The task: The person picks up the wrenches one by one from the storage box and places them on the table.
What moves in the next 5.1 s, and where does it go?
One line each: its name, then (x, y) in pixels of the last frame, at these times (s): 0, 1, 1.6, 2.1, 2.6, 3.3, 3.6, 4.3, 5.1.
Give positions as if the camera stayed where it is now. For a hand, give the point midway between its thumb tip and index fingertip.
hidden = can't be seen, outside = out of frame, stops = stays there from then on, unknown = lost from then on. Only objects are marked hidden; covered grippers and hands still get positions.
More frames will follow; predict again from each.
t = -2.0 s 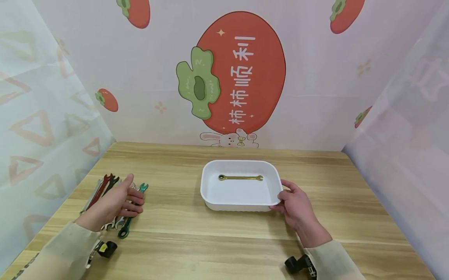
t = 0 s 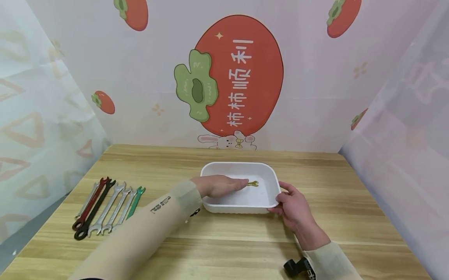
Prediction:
gold ratchet wrench: (238, 184) (235, 192) (234, 191) (234, 183) (222, 170) (169, 180) (143, 190) (146, 209) (141, 213)
left hand: (245, 184) (237, 191) (237, 192) (235, 181) (223, 164) (168, 173) (144, 183) (145, 204) unknown

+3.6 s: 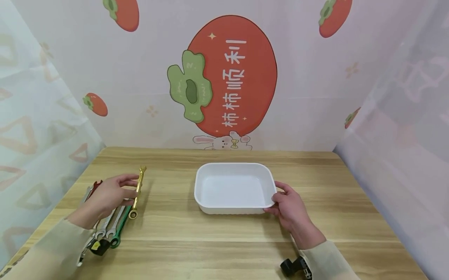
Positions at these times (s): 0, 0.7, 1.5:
gold ratchet wrench: (138, 193) (141, 213) (136, 216)
left hand: (138, 185) (139, 207) unknown

